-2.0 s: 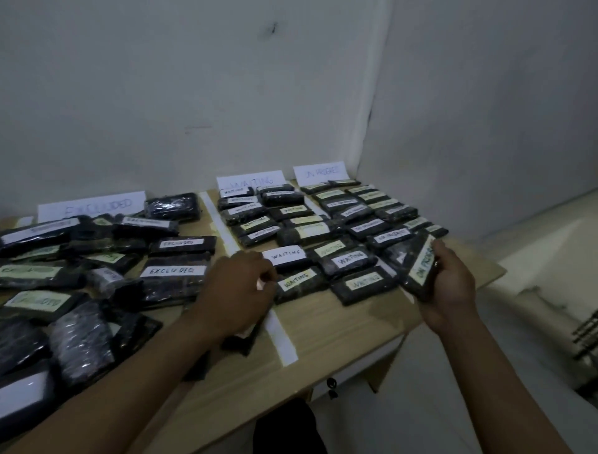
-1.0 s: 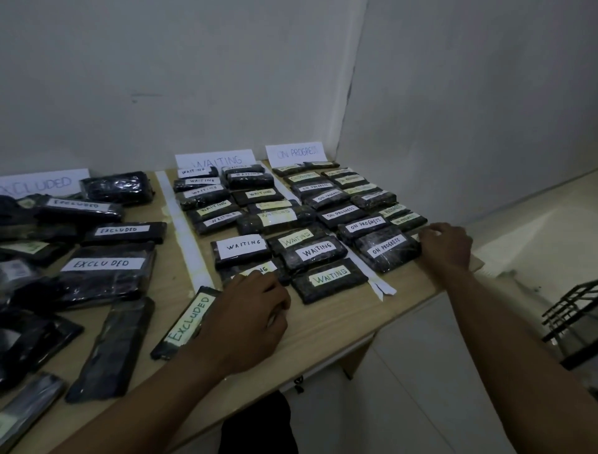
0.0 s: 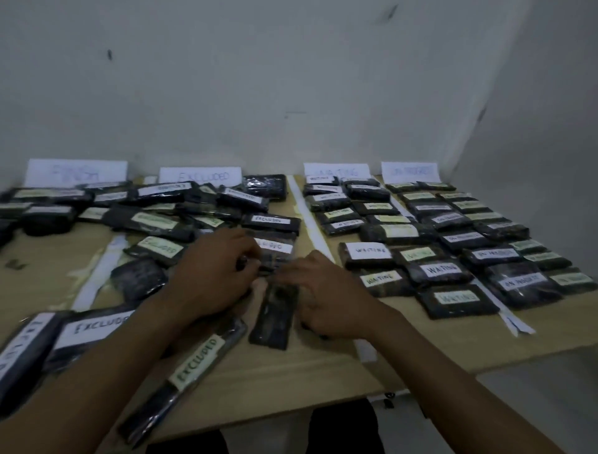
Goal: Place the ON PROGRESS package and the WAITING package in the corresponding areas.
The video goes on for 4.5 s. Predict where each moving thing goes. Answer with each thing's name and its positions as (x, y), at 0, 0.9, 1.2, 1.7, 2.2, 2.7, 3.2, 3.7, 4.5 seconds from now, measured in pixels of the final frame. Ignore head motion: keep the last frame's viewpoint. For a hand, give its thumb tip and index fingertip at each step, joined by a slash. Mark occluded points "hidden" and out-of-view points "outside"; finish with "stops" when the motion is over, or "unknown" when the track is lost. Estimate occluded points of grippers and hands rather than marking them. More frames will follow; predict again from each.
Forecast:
wide black package with pale WAITING label: (275, 314) (291, 259) (297, 266) (408, 303) (384, 305) (397, 307) stops
flat black package with yellow EXCLUDED label: hidden hidden hidden hidden hidden hidden (226, 279) (243, 249) (266, 241)
left hand: (259, 259)/(260, 259) (235, 258)/(238, 257) (236, 258)/(238, 257) (256, 269)/(256, 265) (252, 260)/(255, 259) (219, 249)/(223, 244) (202, 280)/(196, 270) stops
right hand: (301, 304)/(270, 275) (301, 268)/(283, 240) (312, 277)/(294, 247) (420, 304)/(433, 280) (393, 317)/(391, 299) (292, 283)/(291, 267) (208, 304)/(206, 259) (262, 255)/(261, 230) (285, 227)/(281, 220)

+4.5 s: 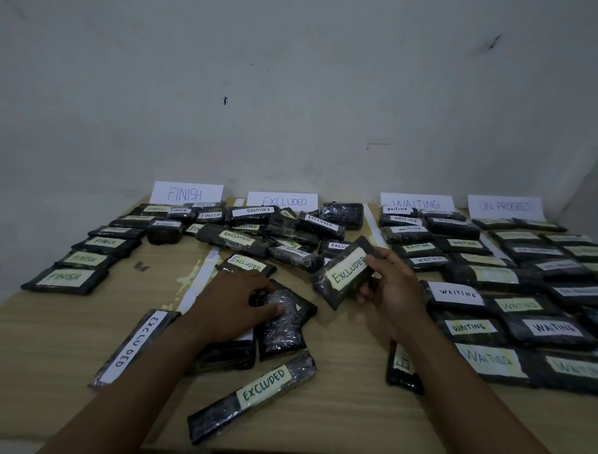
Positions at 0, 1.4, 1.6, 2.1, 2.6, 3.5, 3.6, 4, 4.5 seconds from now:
flat black package with yellow EXCLUDED label: (346, 271) (343, 298) stops
thick black package with white FINISH label: hidden (236, 291) (238, 291) (223, 277) (164, 262) (164, 252) (141, 255) stops
left hand: (288, 306)/(276, 292) (244, 295)/(227, 278) (250, 294)/(229, 272) (207, 254)/(217, 262) (151, 251)/(141, 248) (171, 247)/(159, 240) (191, 241)/(182, 234) (272, 232)/(282, 212) (265, 207)/(267, 205)
right hand: (364, 259)/(361, 252) (259, 297)/(257, 286) (262, 295)/(259, 284) (265, 292)/(261, 284) (262, 292)/(258, 285) (262, 291)/(259, 283) (265, 288)/(260, 280) (314, 253)/(315, 249) (314, 253)/(313, 252)

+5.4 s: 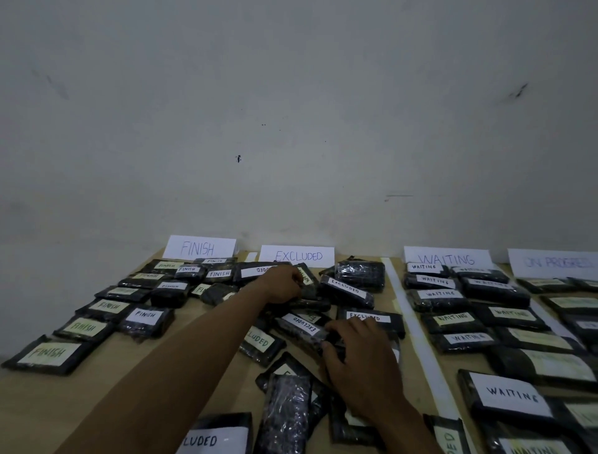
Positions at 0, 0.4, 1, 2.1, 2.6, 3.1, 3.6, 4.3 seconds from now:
slim black package with yellow WAITING label: hidden hidden (307, 289) (309, 293) (301, 258) (366, 296) outside outside
left hand: (298, 290)/(302, 281) (304, 292)/(298, 281) (294, 259)/(285, 287) (309, 291)/(294, 293) (296, 271)/(296, 260) (333, 347)/(337, 331) outside (443, 444)/(449, 452)
right hand: (324, 338)/(323, 327) (326, 337)/(323, 328) (325, 338)/(323, 330) (325, 337)/(323, 327) (324, 335)/(327, 323) (377, 315)/(389, 303) outside outside

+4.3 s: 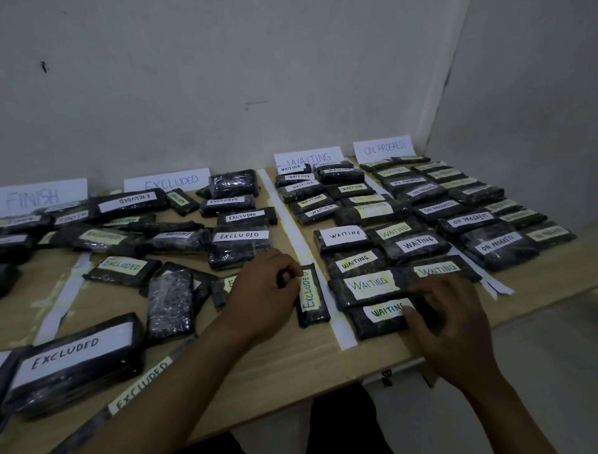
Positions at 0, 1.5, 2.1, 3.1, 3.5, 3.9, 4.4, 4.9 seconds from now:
slim black package with yellow EXCLUDED label: hidden (158, 228) (113, 293) stops
long black package with white EXCLUDED label: (128, 204) (128, 204) (128, 204) (160, 219) (168, 235) stops
shiny wrapped package with white EXCLUDED label: (234, 184) (234, 184) (234, 184) (234, 184) (234, 184) (218, 182) (220, 184) (191, 189)
small flat black package with yellow WAITING label: (180, 201) (180, 201) (180, 201) (179, 204) (178, 205) (195, 205) stops
left hand: (297, 274)/(301, 277) (107, 258)/(106, 260) (108, 255)/(101, 257) (101, 249)/(96, 254) (103, 250)/(94, 258) (105, 253)/(97, 260) stops
right hand: (408, 304)/(406, 289) (171, 209)/(172, 201) (118, 241)/(123, 244) (157, 204)/(143, 202) (179, 197)/(172, 190) (214, 194)/(217, 173) (211, 195)/(222, 187) (200, 209)/(183, 176)

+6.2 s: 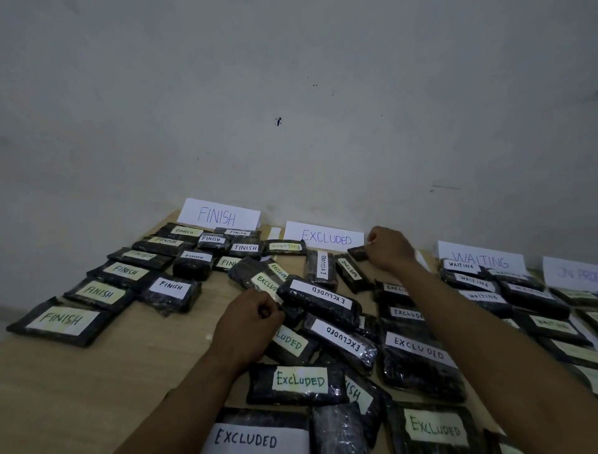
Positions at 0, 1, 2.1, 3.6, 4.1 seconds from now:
small black package with ON PROGRESS label: hidden (398, 255) outside outside outside
left hand: (281, 311)/(276, 317) (282, 310)/(277, 317) (515, 386)/(494, 373) (536, 397)/(513, 400) (525, 393)/(514, 403)
right hand: (365, 242)/(370, 244) (403, 253)/(393, 247) outside outside outside

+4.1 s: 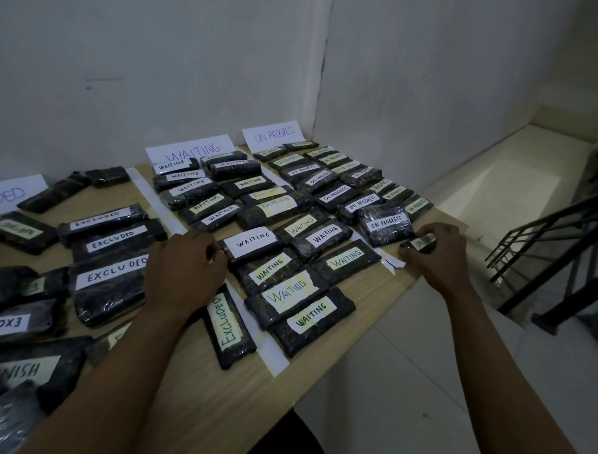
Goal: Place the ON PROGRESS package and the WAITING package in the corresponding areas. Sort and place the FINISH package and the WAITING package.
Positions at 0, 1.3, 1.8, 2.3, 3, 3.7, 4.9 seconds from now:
small black package with ON PROGRESS label: (421, 243) (413, 246) (405, 242) hidden hidden hidden hidden
small black package with white FINISH label: (108, 176) (108, 176) (98, 175) (89, 175) (72, 183) outside hidden
left hand: (218, 247)/(214, 260) (212, 251)/(218, 256) (114, 182)/(131, 184) (4, 251)/(19, 265) (7, 249)/(20, 254) outside outside
right hand: (400, 251)/(415, 235) (401, 246)/(408, 230) (274, 222)/(272, 214) (95, 184)/(86, 177) (83, 168)/(49, 164) outside outside

